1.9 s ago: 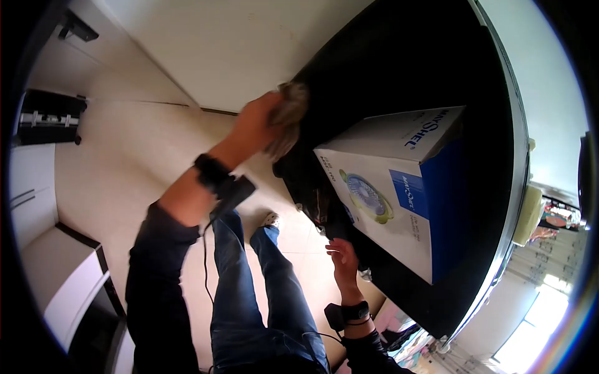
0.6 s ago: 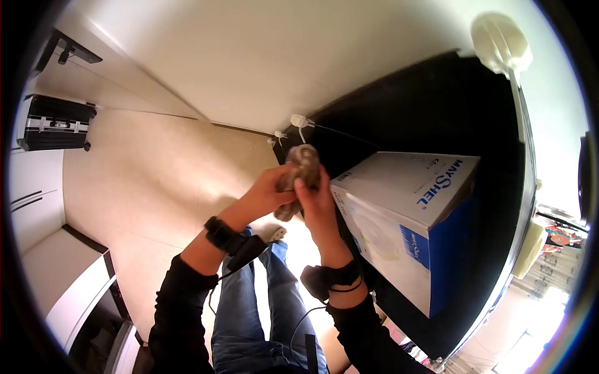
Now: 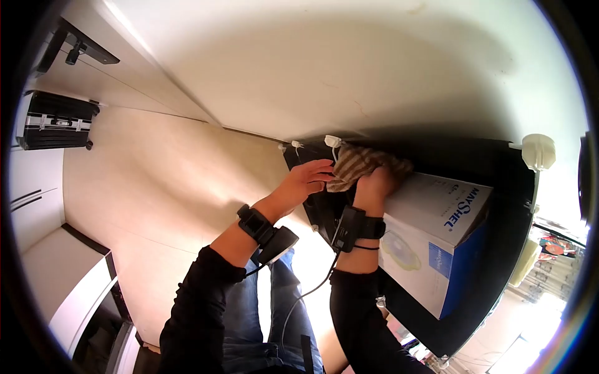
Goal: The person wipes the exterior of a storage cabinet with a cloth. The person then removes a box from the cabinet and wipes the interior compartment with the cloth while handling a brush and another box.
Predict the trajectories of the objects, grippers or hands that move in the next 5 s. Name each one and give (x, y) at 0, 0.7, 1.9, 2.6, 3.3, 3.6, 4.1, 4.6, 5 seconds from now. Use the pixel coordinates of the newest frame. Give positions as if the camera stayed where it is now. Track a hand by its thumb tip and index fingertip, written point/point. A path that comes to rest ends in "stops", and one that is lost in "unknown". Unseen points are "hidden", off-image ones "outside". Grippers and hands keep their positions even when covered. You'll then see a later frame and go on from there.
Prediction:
brown striped cloth: (363, 165) (359, 173) (346, 160) (332, 161) (313, 248) (303, 243) (302, 272) (276, 251) (254, 242)
left hand: (324, 185)/(330, 162) (280, 185)/(287, 177) unknown
right hand: (386, 155)/(399, 150) (368, 174)/(387, 168) (384, 150)/(383, 141) (361, 157)/(357, 147) (315, 262)/(327, 242) (317, 261)/(334, 241) (315, 281)/(309, 274) (280, 326)/(289, 328) (274, 355)/(270, 354)

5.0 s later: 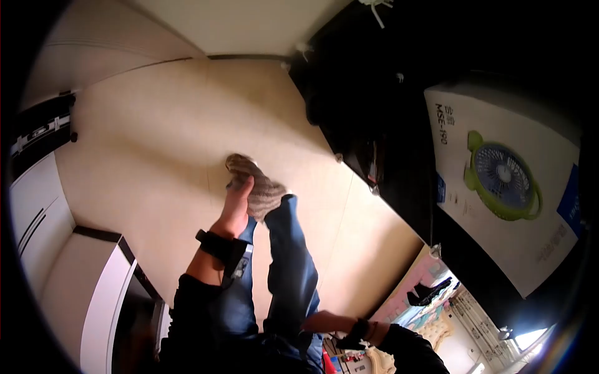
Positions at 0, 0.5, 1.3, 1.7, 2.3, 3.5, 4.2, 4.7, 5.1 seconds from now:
brown striped cloth: (258, 187) (293, 159) (307, 112) (328, 111) (349, 111) (349, 128) (319, 115) (312, 116) (309, 118)
small black and gold box: (371, 166) (371, 166) (371, 166) (371, 166) (377, 158) (365, 160) (370, 147) stops
left hand: (252, 178)/(259, 175) (293, 154)/(296, 152) (315, 122)/(313, 114) (333, 121)/(326, 106) (351, 114)/(351, 104) (347, 133)/(350, 118) (316, 117)/(318, 104) (307, 117)/(311, 106) (306, 119)/(307, 106)
right hand: (305, 331)/(301, 328) (251, 283)/(251, 274) (321, 178)/(318, 171) (383, 170)/(386, 166) (372, 173)/(384, 170) (368, 184)/(370, 180) (371, 171)/(381, 170) (368, 177)/(371, 176) (384, 177)/(386, 176)

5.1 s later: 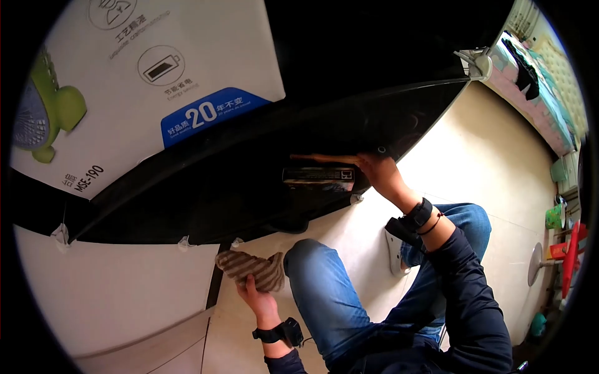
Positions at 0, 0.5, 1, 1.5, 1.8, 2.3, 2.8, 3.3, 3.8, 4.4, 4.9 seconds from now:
brown striped cloth: (253, 268) (254, 270) (250, 269) (252, 267) (239, 266) (192, 225) (303, 189) (179, 232) (202, 211) (226, 171) (205, 201)
small black and gold box: (318, 178) (318, 178) (318, 178) (311, 178) (316, 180) (356, 214) (363, 218) (361, 214) (357, 216) (359, 223) (355, 217)
wooden brush with black bristles: (328, 158) (315, 172) (316, 172) (312, 164) (309, 161) (350, 181) (358, 184) (357, 179) (350, 184) (358, 189) (361, 177)
left hand: (248, 276)/(240, 266) (250, 276)/(243, 265) (246, 276)/(240, 265) (249, 274)/(242, 264) (237, 273)/(229, 264) (200, 237)/(191, 229) (309, 199)/(308, 193) (188, 247)/(178, 235) (200, 226)/(199, 212) (219, 177)/(223, 164) (225, 174)/(221, 163)
right hand: (360, 166)/(359, 160) (357, 176)/(349, 167) (355, 180)/(350, 170) (324, 191)/(318, 161) (329, 190)/(326, 165) (374, 222)/(372, 196) (385, 227)/(382, 201) (381, 225)/(377, 199) (376, 228)/(372, 201) (382, 237)/(379, 206) (380, 228)/(378, 200)

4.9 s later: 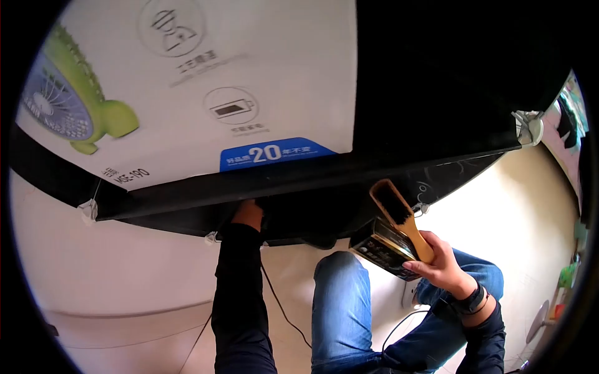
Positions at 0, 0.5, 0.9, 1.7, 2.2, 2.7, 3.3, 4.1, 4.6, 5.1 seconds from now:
brown striped cloth: (242, 204) (222, 223) hidden hidden (414, 217) (275, 193) (346, 180) (284, 212) (380, 201) (341, 204)
small black and gold box: (385, 250) (373, 254) (390, 244) (387, 273) (374, 282) (367, 281) (370, 298) (371, 296) (375, 279) (370, 293)
wooden brush with black bristles: (400, 215) (387, 220) (408, 213) (398, 240) (387, 245) (369, 246) (375, 264) (375, 263) (383, 246) (373, 261)
left hand: (266, 181)/(264, 169) (221, 239)/(223, 222) (238, 194)/(235, 187) (334, 199)/(327, 191) (416, 211)/(411, 208) (333, 202)/(325, 190) (362, 199)/(359, 193) (340, 213)/(336, 207) (390, 214)/(381, 208) (349, 214)/(341, 203)
right hand: (406, 267)/(410, 239) (400, 271)/(401, 241) (413, 262)/(418, 232) (414, 293)/(417, 259) (404, 300)/(402, 267) (396, 294)/(386, 263) (404, 312)/(397, 278) (399, 312)/(394, 277) (400, 298)/(398, 266) (396, 310)/(393, 277)

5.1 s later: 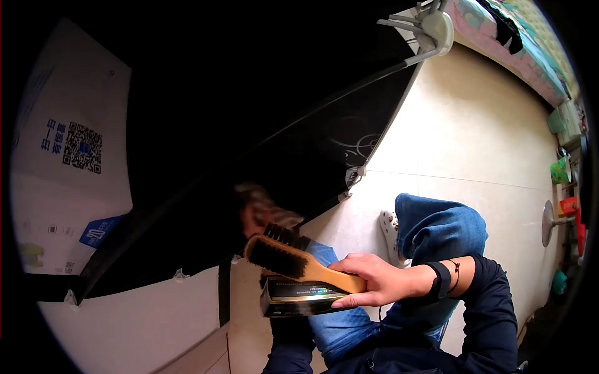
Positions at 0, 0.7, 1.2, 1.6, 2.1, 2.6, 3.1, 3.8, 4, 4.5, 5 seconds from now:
brown striped cloth: (265, 204) (237, 212) (198, 233) (227, 208) (188, 258) hidden hidden (206, 304) (205, 300) (186, 237) (235, 205)
small black and gold box: (304, 296) (308, 277) (313, 263) (316, 262) (305, 269) (311, 260) (310, 264) stops
wooden brush with black bristles: (295, 263) (312, 235) (320, 214) (324, 214) (313, 219) (319, 208) (322, 215) (317, 214) (314, 213) (319, 218) (316, 220)
left hand: (276, 211)/(266, 202) (244, 227)/(241, 219) (204, 239)/(203, 222) (241, 190)/(236, 179) (193, 263)/(184, 249) (201, 212)/(197, 200) (208, 183)/(204, 172) (196, 306)/(194, 298) (191, 305)/(197, 294) (186, 208)/(179, 201) (245, 208)/(249, 190)
right hand: (339, 308)/(327, 272) (338, 293)/(334, 255) (342, 280)/(341, 239) (345, 281)/(342, 241) (340, 289)/(337, 246) (340, 278)/(339, 237) (342, 282)/(342, 243) stops

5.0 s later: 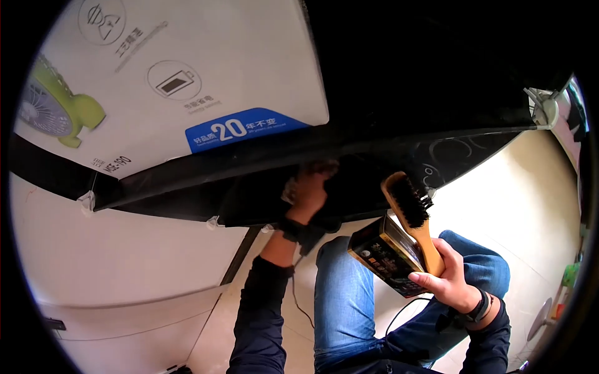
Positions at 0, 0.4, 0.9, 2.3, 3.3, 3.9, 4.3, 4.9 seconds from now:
brown striped cloth: (311, 178) (325, 215) (285, 165) hidden (388, 225) (302, 199) (412, 194) (279, 190)
small black and gold box: (387, 255) (386, 268) (414, 251) (456, 257) (446, 271) (452, 264) stops
wooden brush with black bristles: (411, 215) (415, 223) (448, 210) (468, 227) (462, 231) (465, 229) stops
left hand: (319, 184)/(330, 168) (308, 216)/(314, 198) (305, 145)/(293, 134) (300, 165)/(298, 152) (369, 233)/(375, 220) (313, 224)/(316, 204) (413, 217)/(425, 201) (264, 176)/(267, 164)
right hand: (411, 278)/(419, 244) (414, 297)/(425, 252) (436, 281)/(448, 239) (478, 272)/(485, 240) (471, 285)/(477, 247) (476, 278)/(481, 245) stops

